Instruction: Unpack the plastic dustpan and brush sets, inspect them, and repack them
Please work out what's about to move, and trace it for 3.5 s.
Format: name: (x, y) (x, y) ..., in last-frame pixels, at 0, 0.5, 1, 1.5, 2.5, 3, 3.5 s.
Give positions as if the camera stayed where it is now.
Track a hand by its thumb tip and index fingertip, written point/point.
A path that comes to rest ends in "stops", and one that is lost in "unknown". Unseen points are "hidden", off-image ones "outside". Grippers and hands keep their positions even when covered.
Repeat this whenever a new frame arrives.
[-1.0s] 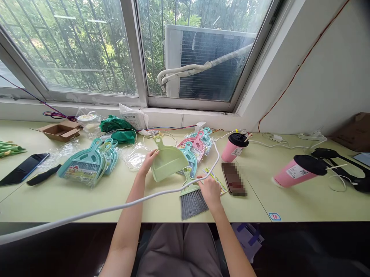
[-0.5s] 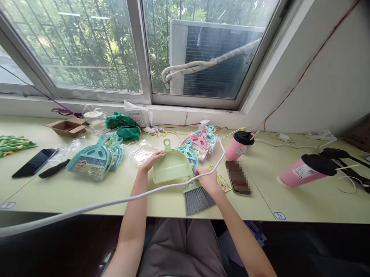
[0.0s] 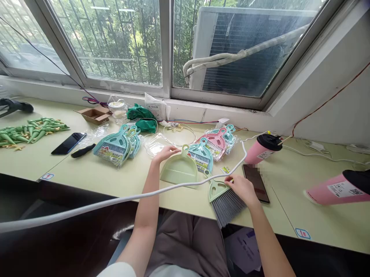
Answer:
light green plastic dustpan: (180, 168) (179, 173) (180, 175) (181, 159) (199, 159) stops
green hand brush with grey bristles: (224, 200) (224, 200) (222, 199) (194, 169) (198, 160) stops
left hand: (180, 149)/(179, 150) (178, 145)/(176, 147) (181, 160)/(178, 160) (180, 150)/(176, 152) (199, 155)/(199, 152) (199, 152)/(198, 155) unknown
right hand: (227, 181)/(227, 183) (222, 182)/(220, 179) (220, 183)/(219, 181) (200, 159)/(202, 158) (207, 153)/(210, 154) (206, 154)/(205, 154) (206, 156)/(204, 155)

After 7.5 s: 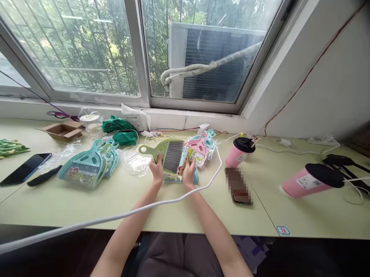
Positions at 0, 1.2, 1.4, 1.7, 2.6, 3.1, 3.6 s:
light green plastic dustpan: (168, 155) (180, 157) (180, 158) (180, 157) (188, 156) stops
green hand brush with grey bristles: (168, 155) (178, 155) (178, 156) (178, 156) (186, 155) stops
colourful printed label card: (186, 160) (186, 162) (185, 162) (186, 161) (193, 160) stops
left hand: (161, 154)/(160, 155) (182, 164)/(176, 157) (181, 164)/(176, 157) (182, 164)/(176, 158) (144, 156)/(144, 162) (164, 166)/(164, 164) (151, 165)/(159, 161)

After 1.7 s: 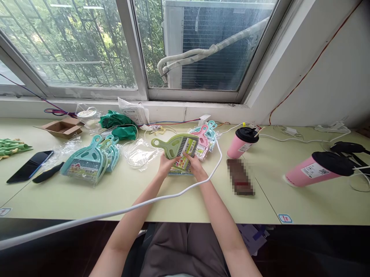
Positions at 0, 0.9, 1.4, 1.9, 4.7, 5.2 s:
light green plastic dustpan: (180, 150) (188, 149) (189, 149) (189, 150) hidden (176, 153)
green hand brush with grey bristles: (177, 148) (186, 147) (187, 147) (187, 148) hidden (174, 152)
colourful printed label card: (186, 153) (194, 152) (195, 152) (194, 152) hidden (181, 157)
clear plastic bag: (140, 155) (137, 153) (144, 157) (137, 155) (147, 152) (154, 152)
left hand: (182, 157)/(176, 151) (144, 150)/(145, 156) (165, 159)/(165, 158) (152, 159)/(159, 154) (153, 158)/(165, 144) (162, 152)/(164, 143)
right hand: (183, 153)/(184, 149) (190, 150)/(192, 148) stops

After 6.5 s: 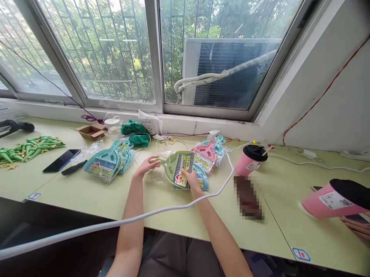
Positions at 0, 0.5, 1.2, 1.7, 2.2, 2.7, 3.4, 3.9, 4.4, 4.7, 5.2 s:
light green plastic dustpan: (179, 168) (180, 165) (195, 160) (192, 160) (198, 159) (196, 162) (195, 160) (201, 157) (207, 173) (215, 180) (219, 188)
green hand brush with grey bristles: (177, 167) (179, 163) (193, 158) (191, 158) (197, 158) (195, 160) (194, 159) (200, 156) (206, 172) (213, 179) (217, 187)
colourful printed label card: (184, 171) (185, 168) (198, 164) (196, 165) (202, 164) (200, 164) (200, 164) (205, 162) (215, 177) (223, 184) (225, 194)
clear plastic bag: (158, 169) (156, 156) (179, 147) (176, 142) (169, 147) (171, 147) (157, 148) (161, 149) (165, 153) (169, 155) (165, 155)
left hand: (162, 161)/(161, 156) (139, 151)/(159, 146) (179, 166)/(184, 157) (175, 157)/(174, 151) (166, 157)/(166, 154) (170, 154)/(172, 151) (162, 159)/(160, 152) (167, 163)/(164, 151) (156, 161)/(154, 151) (162, 159)/(155, 155) (159, 159)/(157, 157)
right hand: (181, 169)/(184, 168) (183, 167)/(184, 165) (194, 163)/(193, 162) (193, 163)/(194, 161) (198, 163)/(198, 160) (196, 164)/(198, 164) (196, 163)/(198, 162) (201, 161)/(201, 158) (213, 175)/(220, 168) (221, 182)/(230, 175) (224, 185)/(235, 179)

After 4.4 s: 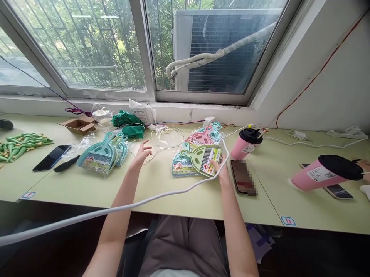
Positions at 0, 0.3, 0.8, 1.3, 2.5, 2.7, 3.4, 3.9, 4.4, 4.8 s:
light green plastic dustpan: (205, 159) (212, 165) (216, 172) (215, 170) (218, 174) stops
green hand brush with grey bristles: (203, 158) (211, 165) (214, 172) (213, 170) (218, 174) stops
colourful printed label card: (212, 162) (220, 168) (223, 176) (224, 173) (230, 186) stops
clear plastic bag: (161, 142) (166, 145) (161, 145) (162, 144) (163, 151) (164, 149) (166, 152) (165, 154) (169, 153) (179, 152)
left hand: (153, 151)/(150, 141) (158, 149)/(151, 145) (156, 150)/(154, 148) (153, 146)/(152, 145) (164, 158)/(167, 153) (159, 152)/(165, 147) (164, 157)/(165, 160) (166, 161)/(165, 161) (153, 155)/(160, 154) (161, 155)/(167, 154)
right hand: (210, 161)/(217, 153) (218, 166)/(226, 159) (221, 169)/(231, 163) (208, 168)/(211, 158) (170, 146)/(169, 149) (170, 147)/(170, 149) unknown

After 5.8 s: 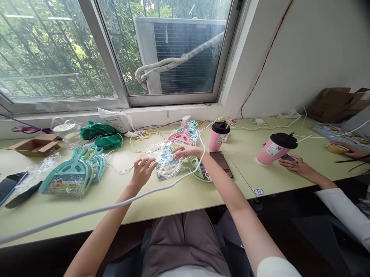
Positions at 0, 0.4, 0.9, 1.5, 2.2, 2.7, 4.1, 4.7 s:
clear plastic bag: (167, 159) (171, 158) (172, 159) (174, 157) (174, 158) (175, 159) (142, 155) (143, 156)
left hand: (152, 163)/(157, 165) (155, 165)/(158, 167) (165, 171)/(170, 166) (174, 180)/(178, 173) (172, 179)/(186, 175) (156, 173)/(164, 169) (138, 163)/(131, 156) (152, 171)/(149, 165)
right hand: (174, 154)/(172, 154) (178, 147)/(177, 146) (178, 147)/(177, 146) (179, 146)/(178, 144) (180, 145)/(181, 142) (182, 145)/(182, 141) (206, 162)/(199, 153) (204, 166)/(202, 160)

